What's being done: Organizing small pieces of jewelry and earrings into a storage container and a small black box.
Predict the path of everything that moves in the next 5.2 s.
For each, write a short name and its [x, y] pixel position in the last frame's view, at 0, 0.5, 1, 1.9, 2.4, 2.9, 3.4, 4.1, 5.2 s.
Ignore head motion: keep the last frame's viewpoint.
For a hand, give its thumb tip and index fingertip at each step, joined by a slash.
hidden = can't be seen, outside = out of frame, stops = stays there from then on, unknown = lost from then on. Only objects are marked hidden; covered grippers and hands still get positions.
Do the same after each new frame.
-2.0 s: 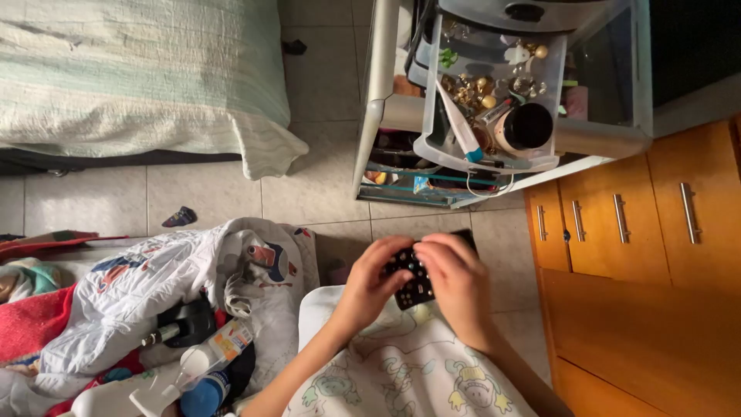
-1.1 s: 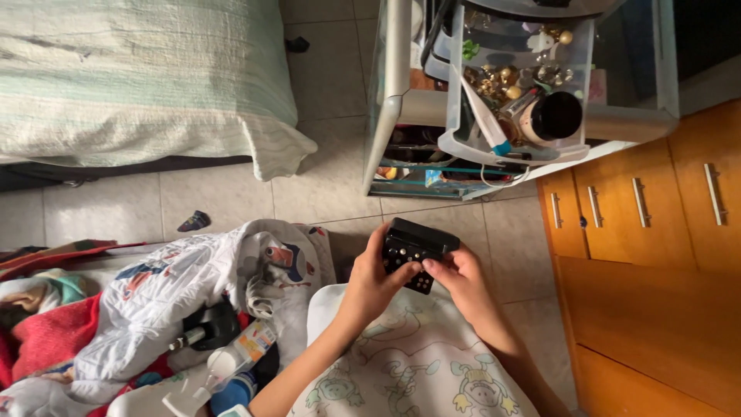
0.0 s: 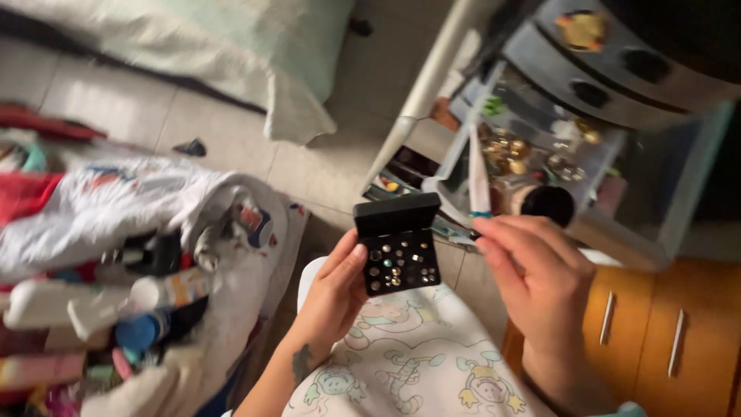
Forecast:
small black earring box: [398, 246] [394, 242] [388, 228] [356, 222] [347, 231] [337, 239] [333, 237] [330, 243] [336, 254]
left hand: [360, 247]/[379, 223] [350, 244]/[373, 221] [357, 219]/[381, 208] [320, 213]/[335, 198] [324, 220]/[334, 216] [329, 251]/[330, 230] [328, 244]/[323, 236] [330, 253]/[323, 244] [337, 253]/[337, 249]
right hand: [490, 235]/[492, 217] [415, 249]/[414, 232] [367, 236]/[359, 214] [384, 236]/[380, 223] [378, 247]/[374, 242] [368, 255]/[363, 251] [363, 260]/[358, 256] stops

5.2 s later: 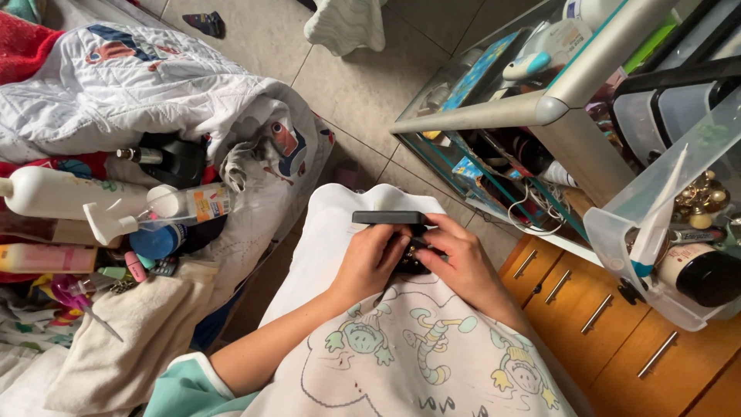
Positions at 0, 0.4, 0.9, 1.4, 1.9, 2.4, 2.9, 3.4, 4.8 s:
small black earring box: [401, 237] [408, 237] [433, 212] [458, 223] [458, 218] stops
left hand: [405, 240]/[406, 235] [361, 241]/[366, 233] [398, 200]/[413, 192] [429, 206]/[445, 197] [450, 239]/[442, 177] [424, 197]/[444, 188] [422, 191]/[447, 187] [424, 195]/[448, 190] [425, 211]/[446, 201]
right hand: [421, 255]/[422, 241] [429, 252]/[427, 239] [441, 231]/[444, 206] [465, 219]/[477, 181] [492, 235]/[476, 204] [470, 245]/[473, 200] [477, 251]/[475, 205] [479, 254]/[476, 211] [674, 231]/[685, 203]

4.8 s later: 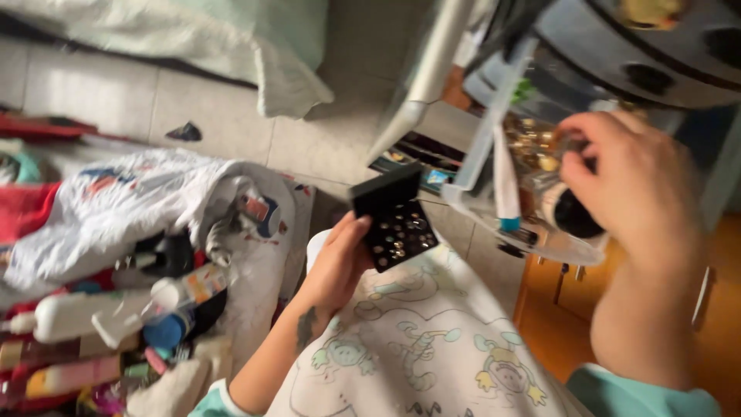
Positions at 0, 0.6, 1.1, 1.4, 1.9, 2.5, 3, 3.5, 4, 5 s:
small black earring box: [394, 218] [370, 218] [392, 266] [381, 271] [362, 275] [377, 287] [382, 279] [379, 275] [379, 271] [386, 267]
silver heart-shaped earring: hidden [612, 126] [388, 228] [388, 219] hidden hidden hidden [388, 256] stops
left hand: [363, 222]/[382, 206] [338, 219]/[360, 217] [381, 239]/[388, 237] [346, 238]/[379, 219] [327, 255]/[358, 235] [345, 253]/[372, 242] [363, 268]/[363, 267] [357, 255]/[357, 256] [357, 257]/[357, 260] [368, 273]/[368, 260]
right hand: [567, 154]/[564, 127] [620, 136]/[607, 115] [391, 237]/[381, 219] [389, 224]/[380, 210] [378, 243]/[369, 237] [379, 277]/[371, 265] [388, 276]/[380, 265] [390, 271]/[371, 235] [386, 271]/[384, 250] [386, 264]/[381, 246]

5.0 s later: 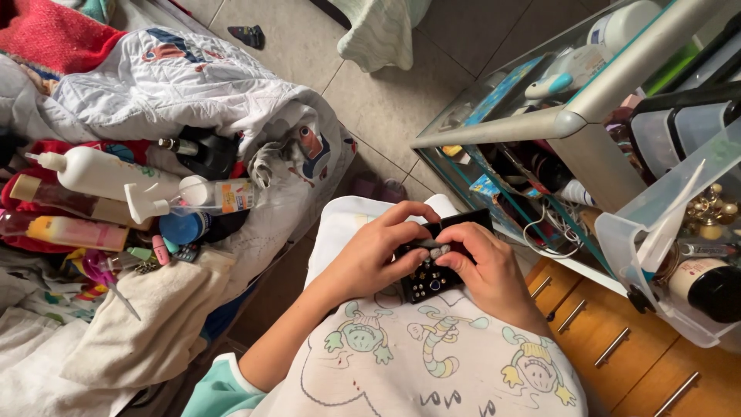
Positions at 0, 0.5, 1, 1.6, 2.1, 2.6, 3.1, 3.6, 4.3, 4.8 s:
small black earring box: [440, 259] [438, 256] [439, 247] [456, 194] [439, 214] [449, 199] [452, 187] [465, 184] [461, 206] [447, 263]
silver heart-shaped earring: [439, 251] [441, 243] [444, 229] [427, 190] [412, 212] [422, 203] [426, 194] [442, 199] [436, 203] [442, 241]
small stud earring: hidden hidden hidden hidden hidden [460, 227] [488, 235] [455, 222] [454, 250] [459, 227]
left hand: [423, 258]/[427, 245] [426, 252]/[430, 237] [431, 246]/[443, 202] [416, 192]/[422, 161] [409, 197]/[428, 188] [417, 189]/[439, 179] [419, 182]/[438, 167] [432, 194]/[441, 164] [401, 220]/[446, 161] [423, 225]/[419, 217]
right hand: [437, 256]/[442, 237] [438, 249]/[446, 230] [449, 233]/[458, 216] [508, 214]/[542, 179] [472, 231]/[479, 204] [453, 232]/[471, 224] [483, 240]/[495, 228] [456, 224]/[461, 212] [458, 254]/[466, 246] [464, 229]/[468, 223]

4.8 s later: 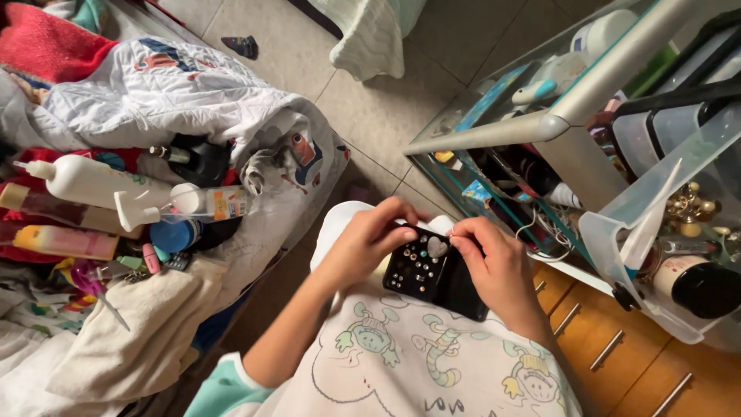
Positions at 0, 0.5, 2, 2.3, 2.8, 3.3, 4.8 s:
left hand: [414, 234]/[410, 226] [400, 264]/[398, 247] [401, 254]/[408, 245] [406, 254]/[410, 245] [408, 256]/[409, 248] [411, 261]/[412, 255] [394, 262]/[394, 233]

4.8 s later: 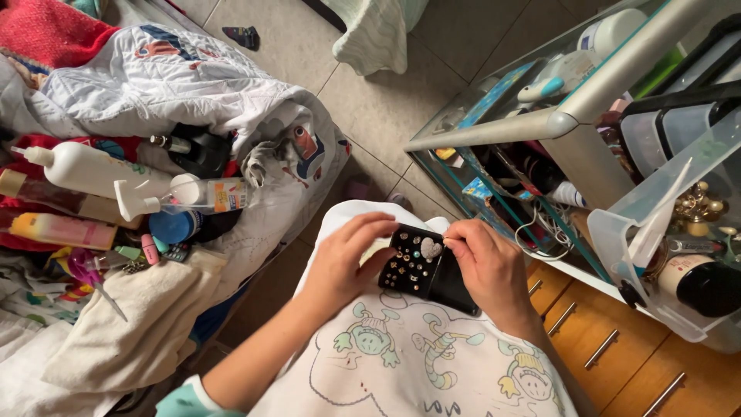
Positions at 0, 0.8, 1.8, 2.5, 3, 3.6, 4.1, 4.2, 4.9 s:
small black earring box: [432, 269] [425, 238] [428, 247] [432, 244] [432, 246] [433, 249] stops
silver heart-shaped earring: [430, 249] [430, 220] hidden [442, 223] hidden hidden [444, 230] [443, 228] hidden
small stud earring: [446, 241] [446, 222] [436, 231] [454, 205] [441, 203] [435, 211] [439, 215] [441, 215] [431, 212]
left hand: [392, 254]/[393, 224] [414, 216]/[413, 208] [409, 210]/[433, 194] [415, 211]/[437, 192] [422, 217]/[441, 192] [417, 208]/[438, 195] stops
right hand: [448, 239]/[454, 232] [451, 222]/[457, 218] [438, 236]/[439, 212] [466, 209]/[457, 199] [448, 205]/[448, 195] [442, 211]/[442, 204] [446, 207]/[445, 209] [447, 208]/[446, 206] [438, 210]/[434, 205]

